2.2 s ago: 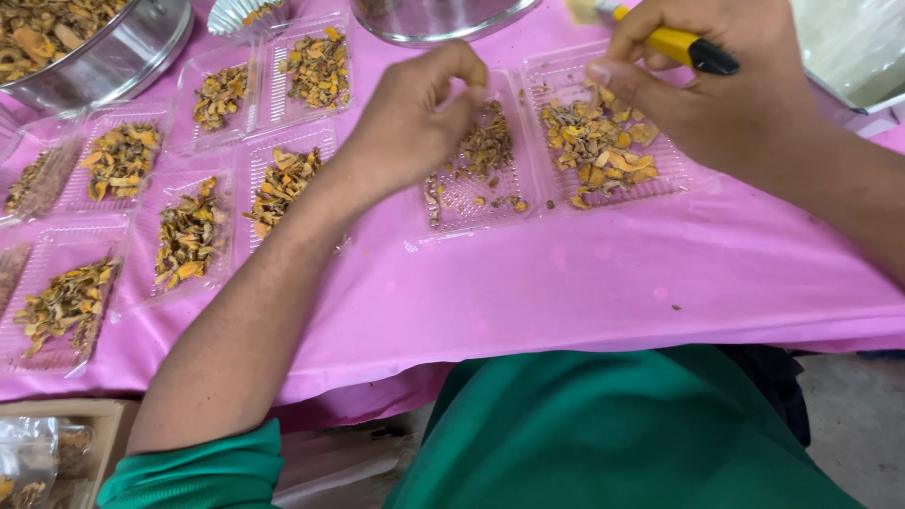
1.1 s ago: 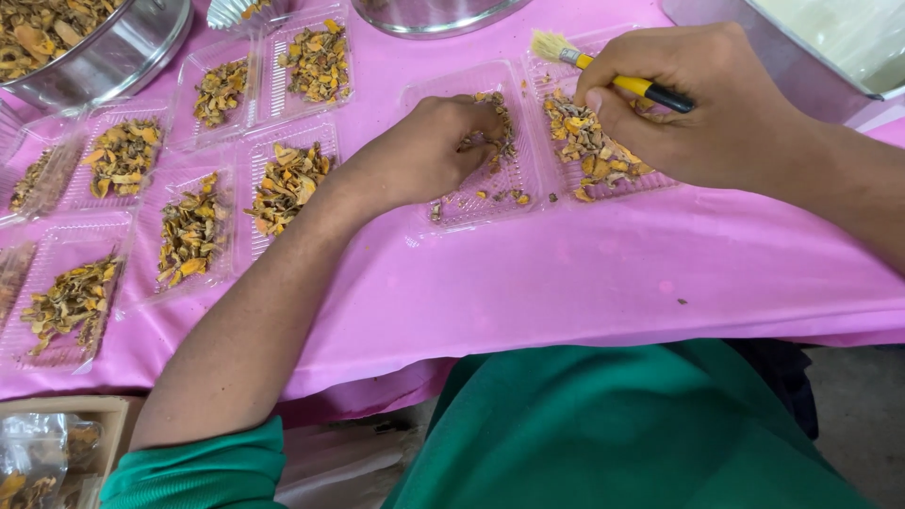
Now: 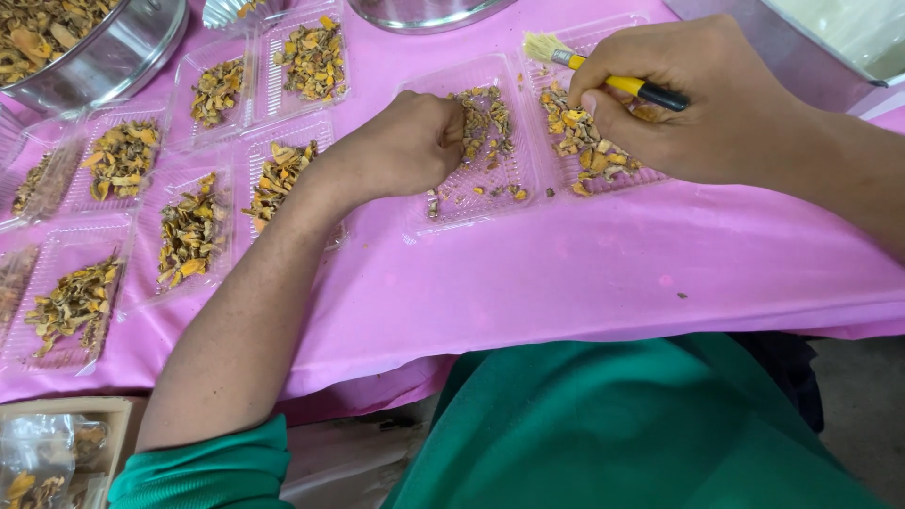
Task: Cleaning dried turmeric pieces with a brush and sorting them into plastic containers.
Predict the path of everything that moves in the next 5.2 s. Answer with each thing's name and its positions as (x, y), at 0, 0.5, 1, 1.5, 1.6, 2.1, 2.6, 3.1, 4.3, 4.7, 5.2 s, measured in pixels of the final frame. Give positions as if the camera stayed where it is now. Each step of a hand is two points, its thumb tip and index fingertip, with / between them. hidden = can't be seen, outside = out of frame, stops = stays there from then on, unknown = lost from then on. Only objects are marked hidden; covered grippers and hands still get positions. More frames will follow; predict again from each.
yellow-handled paintbrush: (604, 73) (576, 121) (589, 105) (666, 50) (617, 95) (646, 41) (586, 97) (609, 76) (603, 50) (625, 28) (611, 55)
small dried turmeric chip: hidden (532, 132) (544, 124) (501, 69) (485, 72) (512, 88) (545, 121) (539, 97) (546, 89) hidden hidden
left hand: (444, 147)/(441, 160) (518, 135)/(506, 150) (540, 128)/(526, 139) (496, 76)/(472, 96) (491, 78)/(476, 95) (495, 102)/(492, 108) (527, 136)/(523, 143) (527, 118)/(512, 130) (523, 103)/(526, 114) (425, 109)/(446, 106) (438, 140)/(441, 150)
right hand: (591, 94)/(580, 106) (545, 161)/(546, 150) (554, 135)/(559, 139) (671, 49)/(650, 84) (639, 74)/(602, 75) (647, 38)/(596, 37) (562, 130)/(552, 126) (587, 82)/(582, 76) (563, 94)/(567, 81) (597, 68)/(590, 60) (588, 91)/(578, 87)

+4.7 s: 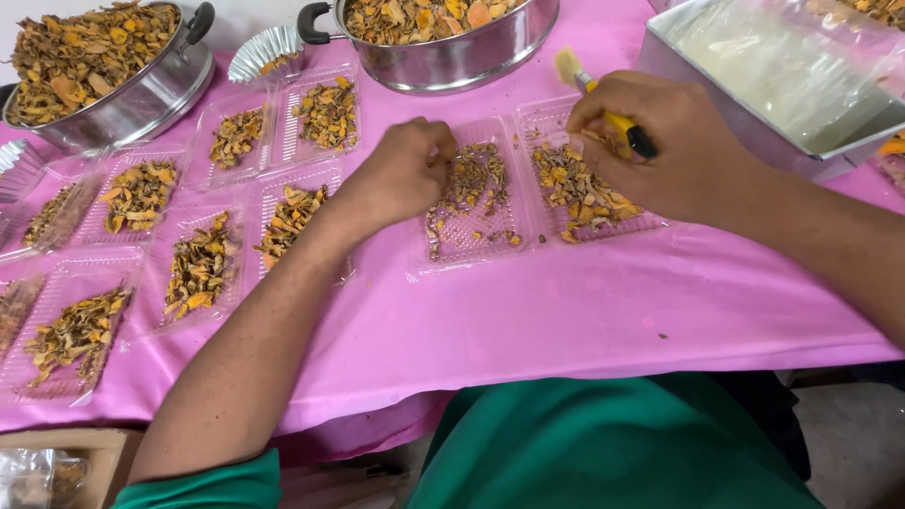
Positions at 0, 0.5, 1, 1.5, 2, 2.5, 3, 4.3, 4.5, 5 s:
yellow-handled paintbrush: (605, 107) (594, 129) (607, 143) (594, 168) (566, 153) (586, 149) (622, 138) (615, 148) (611, 150) (607, 152)
small dried turmeric flake: hidden hidden (492, 155) (482, 136) (522, 173) (538, 167) (510, 140) hidden hidden hidden
left hand: (431, 164)/(449, 162) (441, 191)/(444, 200) (480, 162)/(479, 167) (481, 157)/(470, 160) (501, 192)/(504, 192) (522, 180)/(517, 185) (500, 148)/(483, 170) (445, 213)/(431, 204) (433, 193)/(424, 199) (484, 155)/(449, 176)
right hand: (582, 138)/(576, 131) (575, 157)/(567, 153) (591, 143)/(569, 127) (591, 167)/(560, 155) (545, 188)/(534, 172) (552, 165)/(550, 168) (614, 144)/(591, 106) (608, 142)/(578, 142) (607, 146)/(576, 147) (595, 146)/(573, 145)

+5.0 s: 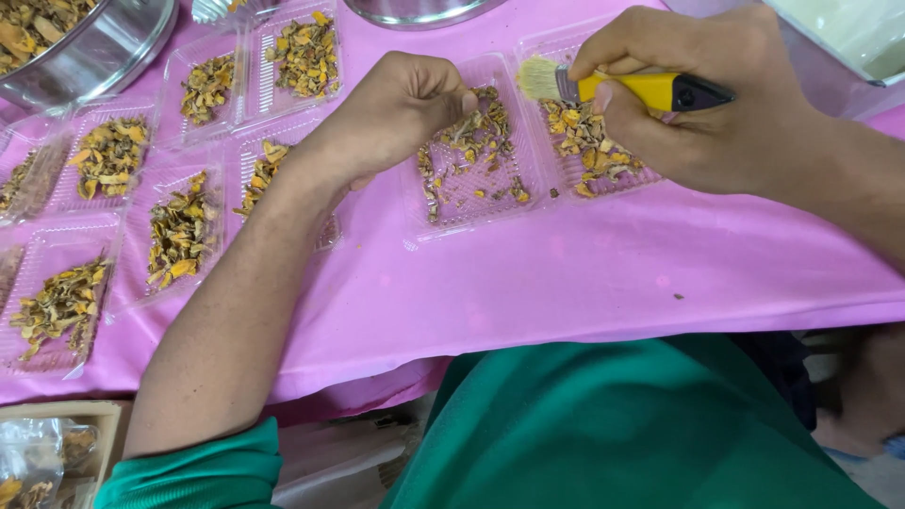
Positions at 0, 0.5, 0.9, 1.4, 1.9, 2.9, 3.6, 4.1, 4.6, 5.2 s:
yellow-handled paintbrush: (622, 88) (624, 84) (619, 96) (673, 67) (625, 103) (605, 79) (693, 27) (660, 64) (592, 90) (638, 33)
dried turmeric slice: (468, 119) (481, 93) (479, 79) (487, 81) (489, 82) (547, 129) (491, 100) (481, 110) (544, 129) hidden
left hand: (478, 98)/(439, 124) (482, 87)/(452, 116) (485, 74)/(453, 104) (481, 65)/(452, 103) (485, 69)/(459, 105) (541, 142)/(558, 138) (485, 108)/(479, 109) (472, 116)/(478, 110) (527, 130)/(528, 147) (416, 132)/(433, 130)
right hand: (607, 82)/(581, 80) (606, 76)/(578, 57) (605, 79)/(576, 75) (646, 51)/(615, 53) (612, 82)/(589, 98) (554, 115)/(561, 107) outside/(678, 34) (691, 5)/(636, 62) (562, 111)/(561, 119) (605, 40)/(605, 66)

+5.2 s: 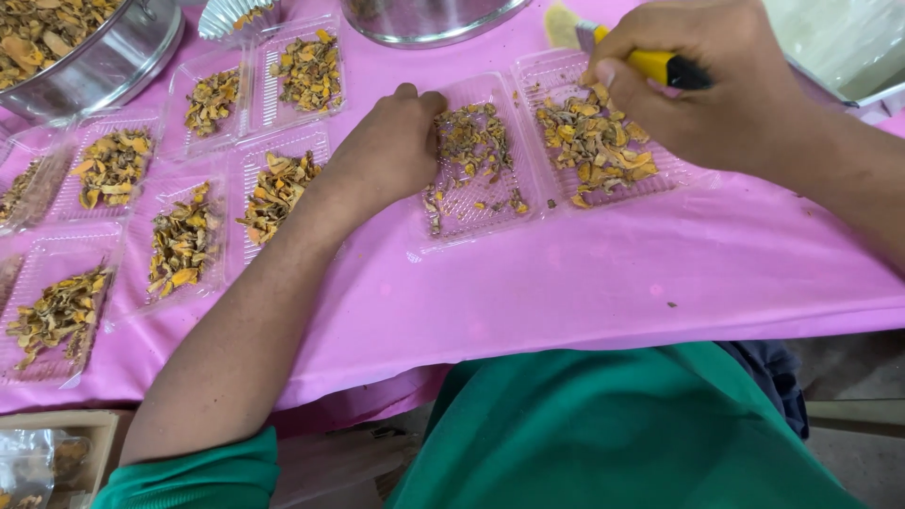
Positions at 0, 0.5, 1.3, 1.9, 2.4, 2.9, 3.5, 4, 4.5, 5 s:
yellow-handled paintbrush: (629, 52) (619, 74) (615, 86) (614, 92) (581, 111) (571, 130) (595, 103) (605, 84) (690, 65) (651, 94)
thin dried turmeric sliver: hidden hidden hidden hidden (509, 138) (532, 153) (540, 119) (530, 113) (521, 104) (513, 105)
left hand: (417, 144)/(433, 142) (414, 123)/(445, 108) (475, 149)/(479, 138) (469, 159)/(466, 164) (488, 161)/(489, 158) (505, 183)/(509, 166) (529, 133)/(522, 150) (500, 135)/(501, 139) (492, 127)/(480, 127) (490, 130)/(494, 125)
right hand: (598, 59)/(599, 83) (595, 83)/(596, 103) (589, 95)/(596, 115) (589, 99)/(596, 121) (554, 142)/(553, 135) (545, 151)/(550, 157) (554, 120)/(567, 133) (578, 91)/(575, 101) (654, 60)/(630, 52) (623, 83)/(600, 81)

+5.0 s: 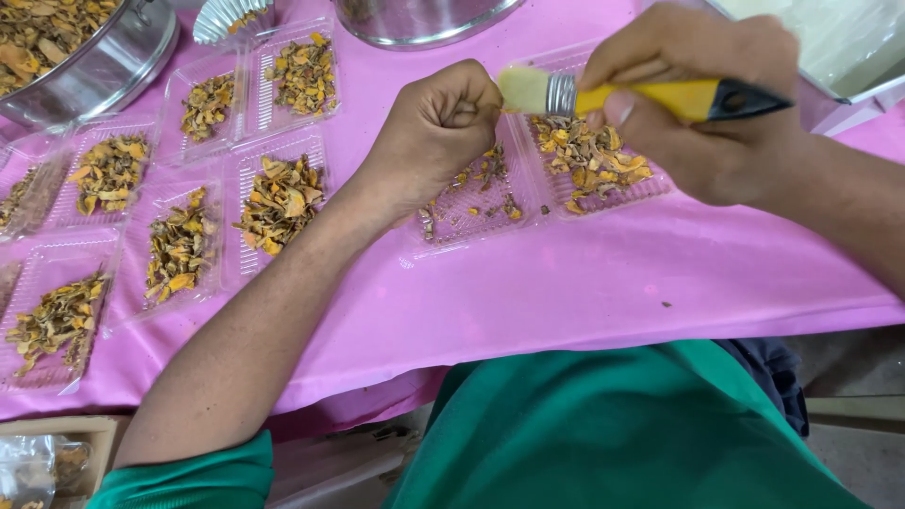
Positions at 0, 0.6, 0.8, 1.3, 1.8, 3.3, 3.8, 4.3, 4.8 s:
yellow-handled paintbrush: (639, 98) (564, 121) (604, 54) (558, 113) (638, 112) hidden (603, 64) (461, 115) (451, 113)
open clear clamshell container with turmeric: (522, 143) (522, 143) (522, 143) (522, 143) (522, 143) (522, 143) (508, 126) (537, 130) (543, 166)
thin dried turmeric sliver: (503, 109) (524, 134) (517, 127) (511, 132) (485, 110) hidden hidden hidden hidden
left hand: (482, 135)/(485, 130) (508, 143)/(508, 154) (511, 127)/(510, 140) (502, 140)/(511, 120) (483, 119)/(491, 74) (523, 200)/(500, 183) (411, 89)/(407, 80) (397, 130)/(417, 113) (401, 122)/(430, 113)
right hand: (611, 88)/(588, 85) (539, 142)/(535, 138) (572, 69)/(582, 77) (552, 129)/(526, 131) (643, 102)/(595, 84) unknown

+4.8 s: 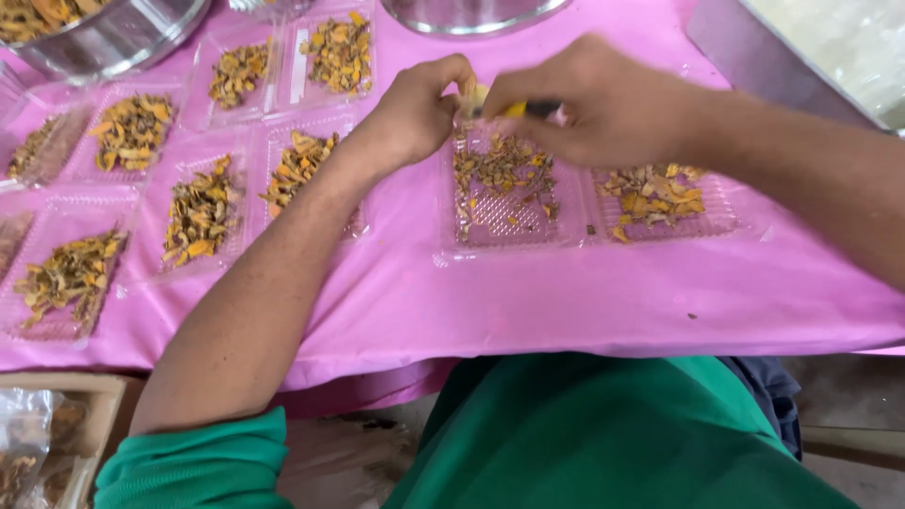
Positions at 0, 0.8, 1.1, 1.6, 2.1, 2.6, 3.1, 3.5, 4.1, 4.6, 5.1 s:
yellow-handled paintbrush: (506, 106) (534, 101) (524, 84) (549, 44) (665, 37) (667, 60) (664, 79) (663, 94) (698, 81) (741, 42) (625, 86)
open clear clamshell container with turmeric: (584, 170) (586, 171) (587, 163) (582, 159) (581, 152) stops
small dark turmeric piece: hidden hidden hidden hidden hidden hidden hidden hidden (550, 95) (559, 88) (588, 118)
left hand: (441, 111)/(472, 106) (447, 97)/(460, 107) (452, 95)/(457, 107) (464, 92)/(463, 108) (470, 177)/(462, 178) (473, 142)/(466, 159) (474, 168)/(462, 183) (471, 163)/(468, 177) (547, 99)/(554, 106) (548, 92)/(553, 105) (585, 114)/(583, 122)
right hand: (511, 122)/(489, 124) (536, 116)/(533, 126) (519, 107)/(525, 121) (536, 62)/(519, 61) (646, 46)/(640, 43) (659, 64)/(657, 59) (658, 96)/(644, 89) (656, 107)/(645, 101) (692, 80)/(673, 70) (724, 48)/(697, 66) (616, 133)/(599, 115)

